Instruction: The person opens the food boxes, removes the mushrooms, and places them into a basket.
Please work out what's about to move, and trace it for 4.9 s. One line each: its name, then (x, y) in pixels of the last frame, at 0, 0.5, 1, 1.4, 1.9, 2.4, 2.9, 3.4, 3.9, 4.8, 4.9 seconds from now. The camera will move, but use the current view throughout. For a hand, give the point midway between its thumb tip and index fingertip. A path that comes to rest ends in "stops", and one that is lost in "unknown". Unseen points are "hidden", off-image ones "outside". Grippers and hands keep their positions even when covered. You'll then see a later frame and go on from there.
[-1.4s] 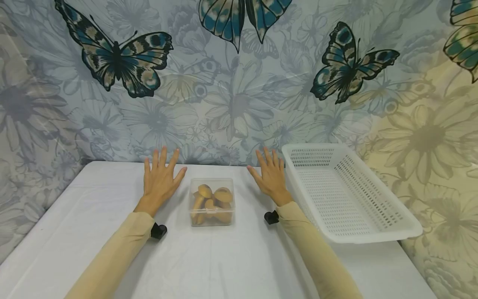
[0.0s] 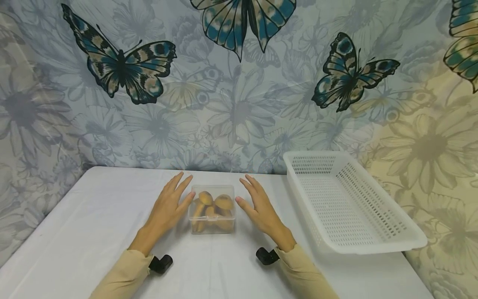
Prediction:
left hand: (198, 185) (210, 200) (219, 212) (217, 214) (217, 216) (218, 217) (218, 217) (219, 217) (219, 217) (203, 205) (200, 205)
right hand: (244, 189) (236, 207) (236, 210) (236, 211) (235, 211) (235, 211) (234, 211) (235, 211) (235, 213) stops

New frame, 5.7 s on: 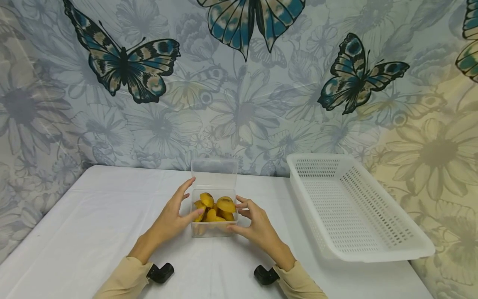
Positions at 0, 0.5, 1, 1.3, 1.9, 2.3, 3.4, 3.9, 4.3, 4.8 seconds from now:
left hand: (205, 194) (207, 200) (206, 202) stops
right hand: (239, 220) (238, 220) (237, 216) (238, 211) (239, 209) (237, 204) (224, 208) (226, 208) (227, 200) (233, 196)

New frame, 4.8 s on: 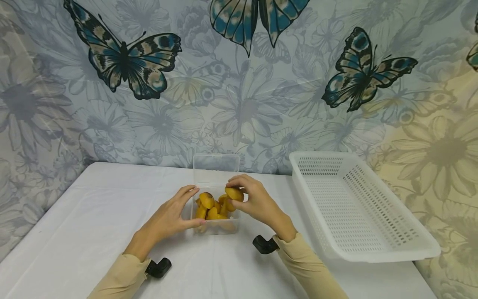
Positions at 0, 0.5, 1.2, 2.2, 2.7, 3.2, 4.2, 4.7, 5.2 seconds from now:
yellow mushroom with wide cap and thick stem: (232, 199) (241, 194) (271, 190) (325, 196) (344, 206) (348, 217) (341, 230) stops
right hand: (234, 195) (245, 191) (278, 186) (336, 193) (356, 201) (357, 211) (346, 227) stops

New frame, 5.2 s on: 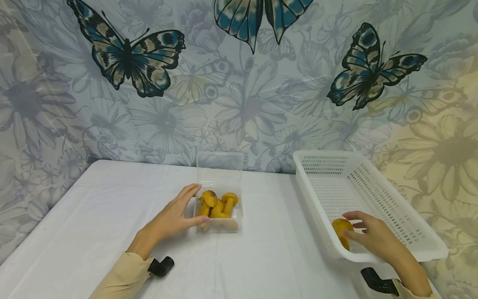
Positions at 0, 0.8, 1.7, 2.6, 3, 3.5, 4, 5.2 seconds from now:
yellow mushroom with small cap and long stem: (208, 203) (208, 203) (208, 203) (208, 203) (208, 203) (208, 203) (208, 203) (222, 192)
right hand: (350, 226) (335, 219) (290, 219) (251, 210) (239, 205) (221, 203) (212, 201) (230, 187)

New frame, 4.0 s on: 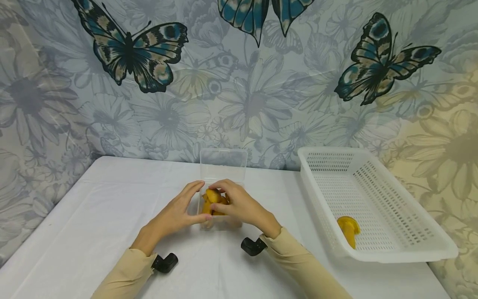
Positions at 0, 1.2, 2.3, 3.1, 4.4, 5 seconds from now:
yellow mushroom with small cap and long stem: (211, 200) (225, 189) (275, 183) (309, 188) (356, 205) (347, 219)
right hand: (216, 199) (234, 185) (285, 182) (321, 186) (366, 201) (353, 219)

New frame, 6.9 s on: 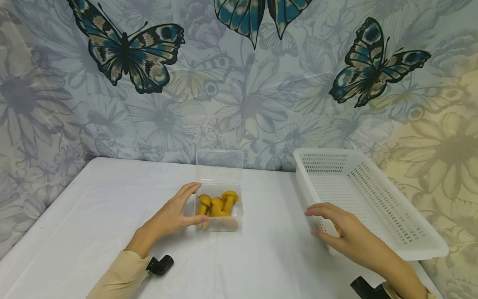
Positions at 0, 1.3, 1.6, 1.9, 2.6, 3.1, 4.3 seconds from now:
right hand: (315, 226) (258, 227) (245, 221) (234, 217) (223, 212) (217, 213) (222, 215)

